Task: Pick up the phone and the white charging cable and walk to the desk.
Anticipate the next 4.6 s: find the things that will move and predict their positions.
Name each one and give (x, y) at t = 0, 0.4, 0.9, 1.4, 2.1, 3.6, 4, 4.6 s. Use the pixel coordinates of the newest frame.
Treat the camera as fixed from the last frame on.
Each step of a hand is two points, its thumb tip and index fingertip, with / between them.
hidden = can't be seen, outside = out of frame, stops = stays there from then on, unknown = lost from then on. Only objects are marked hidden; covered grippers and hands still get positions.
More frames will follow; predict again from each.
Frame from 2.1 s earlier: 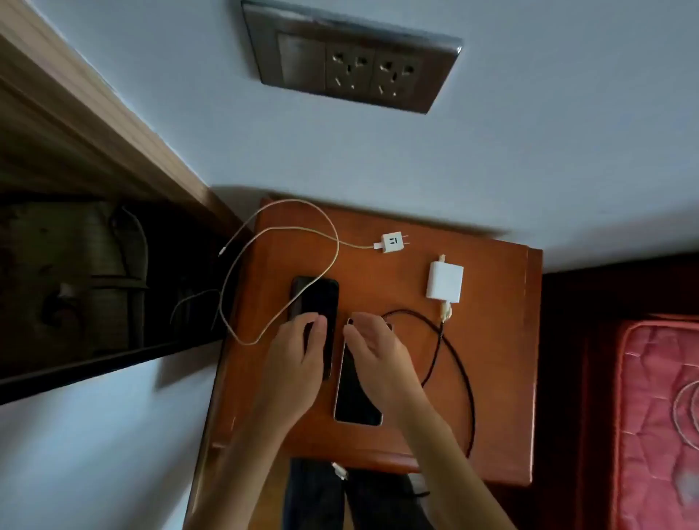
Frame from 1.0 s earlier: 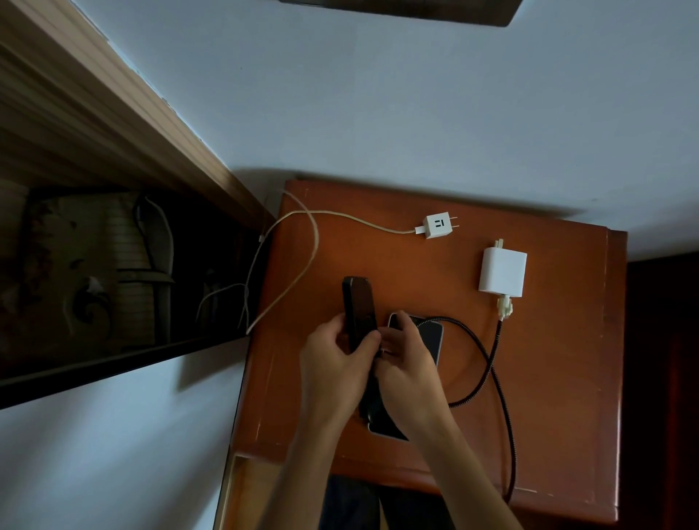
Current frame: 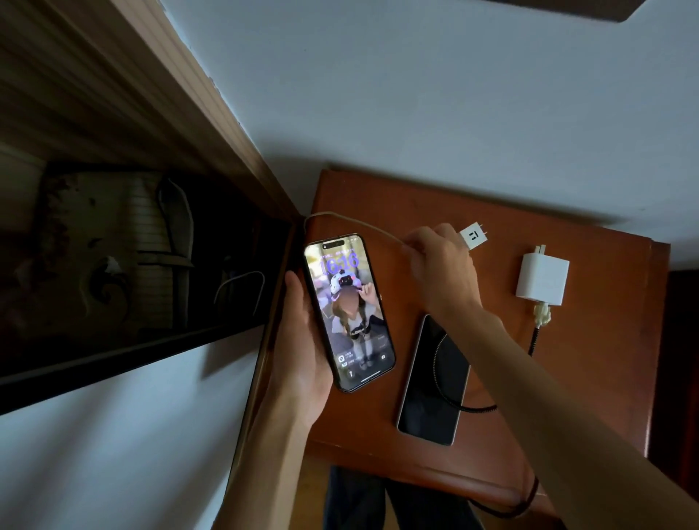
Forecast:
black smartphone in a black case: (349, 313) (306, 343) hidden hidden hidden hidden hidden hidden
white charging cable with small plug: (472, 236) (366, 262) hidden hidden hidden hidden hidden hidden
left hand: (297, 273)/(349, 267) (248, 291)/(312, 271) unknown
right hand: (408, 244)/(405, 238) (425, 247)/(418, 236) unknown

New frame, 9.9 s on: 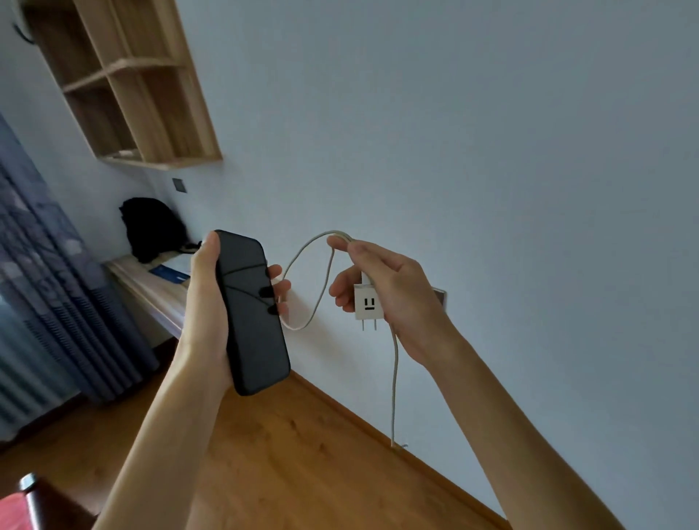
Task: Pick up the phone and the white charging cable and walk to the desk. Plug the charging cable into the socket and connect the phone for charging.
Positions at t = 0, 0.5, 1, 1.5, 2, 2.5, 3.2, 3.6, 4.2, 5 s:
black smartphone in a black case: (252, 313) (170, 263) (146, 228) (76, 231) (51, 220) (91, 210) (126, 222) (133, 238) (142, 253) (145, 249)
white charging cable with small plug: (368, 302) (241, 247) (200, 206) (132, 216) (99, 211) (126, 204) (140, 224) (146, 246) (159, 265) (167, 258)
left hand: (217, 235)/(270, 262) (140, 214)/(182, 234) (123, 188)/(154, 209) (55, 197)/(86, 213) (42, 201)/(67, 210) (81, 190)/(100, 206) (132, 211)/(143, 228) (148, 241)/(150, 245) (158, 258)/(161, 262) (160, 254)/(158, 258)
right hand: (351, 245)/(327, 242) (227, 214)/(215, 213) (186, 184)/(175, 184) (120, 195)/(111, 197) (93, 193)/(86, 195) (124, 187)/(118, 190) (137, 219)/(139, 217) (147, 244)/(149, 242) (154, 267)/(156, 265) (174, 251)/(179, 252)

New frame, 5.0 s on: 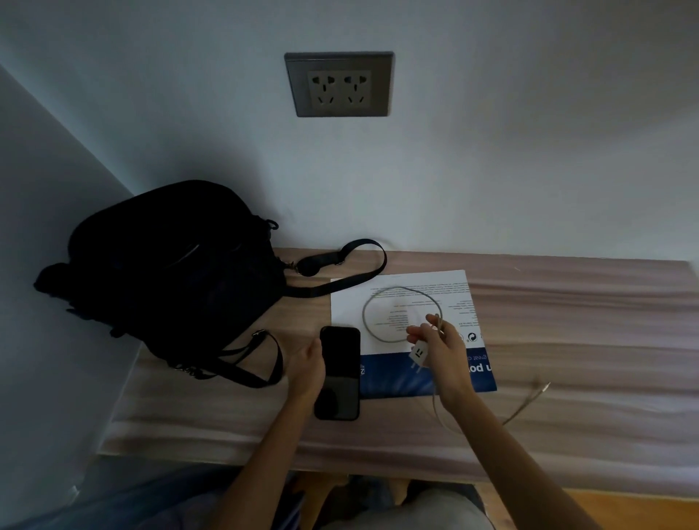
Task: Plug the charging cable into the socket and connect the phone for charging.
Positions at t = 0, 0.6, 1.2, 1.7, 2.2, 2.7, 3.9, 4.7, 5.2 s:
white charging cable with small plug: (421, 353) (391, 324) (341, 253) (322, 158) (321, 99) (321, 86) stops
left hand: (315, 338)/(329, 354) (358, 318)/(364, 325) (343, 254)/(338, 245) (309, 141)/(303, 151) (311, 116)/(312, 110) (306, 94)/(307, 104) (309, 102)/(311, 114) (325, 328)/(324, 331) (358, 266)/(349, 261)
right hand: (423, 325)/(426, 316) (400, 306)/(400, 292) (380, 274)/(397, 246) (326, 179)/(334, 152) (326, 110)/(332, 97) (328, 94)/(329, 107) (334, 102)/(339, 112) (382, 380)/(359, 373) (388, 386)/(373, 382)

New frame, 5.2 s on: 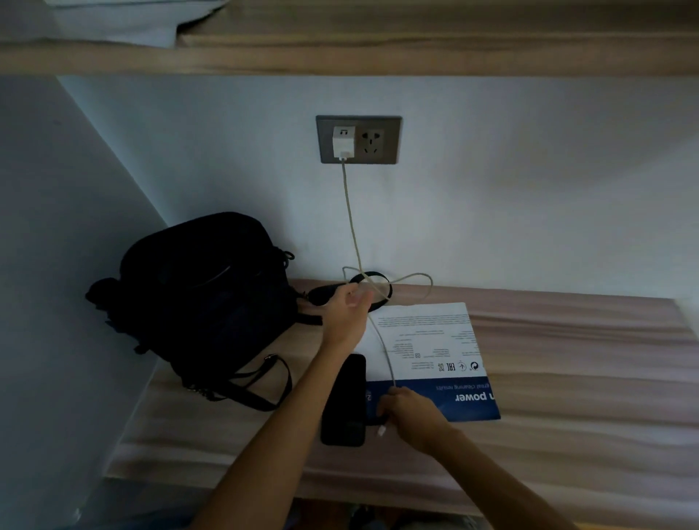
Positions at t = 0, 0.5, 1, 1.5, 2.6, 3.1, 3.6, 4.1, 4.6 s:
white charging cable with small plug: (343, 142) (342, 142) (343, 143) (345, 144) (377, 171) (380, 180) (393, 198) (381, 178) (350, 155)
left hand: (368, 291)/(358, 288) (366, 269)/(374, 273) (372, 294)/(379, 300) (382, 355)/(386, 357) (443, 416)/(450, 415) (436, 508)/(451, 501) outside/(421, 507) (387, 483)/(405, 477) (256, 422)/(242, 407)
right hand: (395, 411)/(379, 408) (408, 311)/(415, 300) (409, 274)/(425, 249) (428, 331)/(418, 321) (461, 500)/(424, 519) (428, 425)/(409, 438) outside outside (401, 503)/(395, 523)

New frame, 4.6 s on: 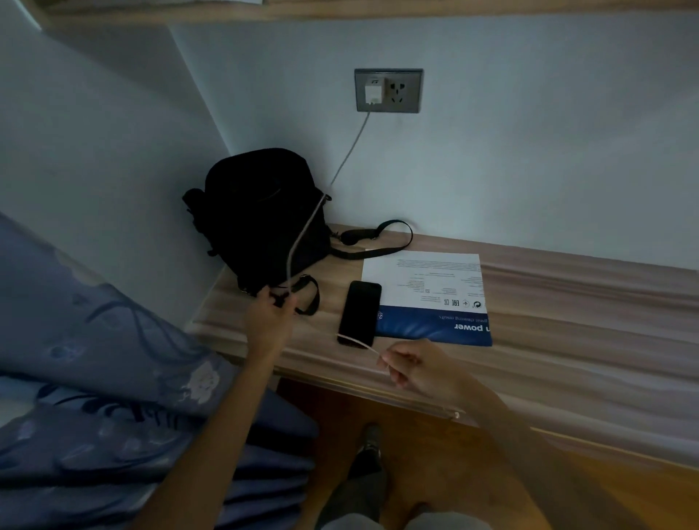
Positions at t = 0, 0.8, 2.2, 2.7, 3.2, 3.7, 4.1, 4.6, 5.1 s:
black smartphone in a black case: (359, 314) (359, 314) (364, 301) (362, 299) (366, 300) (370, 304) (380, 295) (378, 301) (368, 311)
left hand: (289, 295)/(280, 289) (316, 335)/(314, 345) (383, 315)/(360, 311) (381, 299)/(367, 305) (384, 301)/(366, 306) (390, 308)/(370, 311) (400, 308)/(380, 314) (397, 317)/(372, 316) (384, 332)/(356, 318)
right hand: (386, 359)/(380, 371) (414, 351)/(411, 353) (368, 344)/(362, 354) (364, 331)/(358, 342) (369, 329)/(359, 334) (375, 333)/(367, 343) (385, 331)/(377, 341) (377, 338)/(373, 347) (385, 345)/(385, 333)

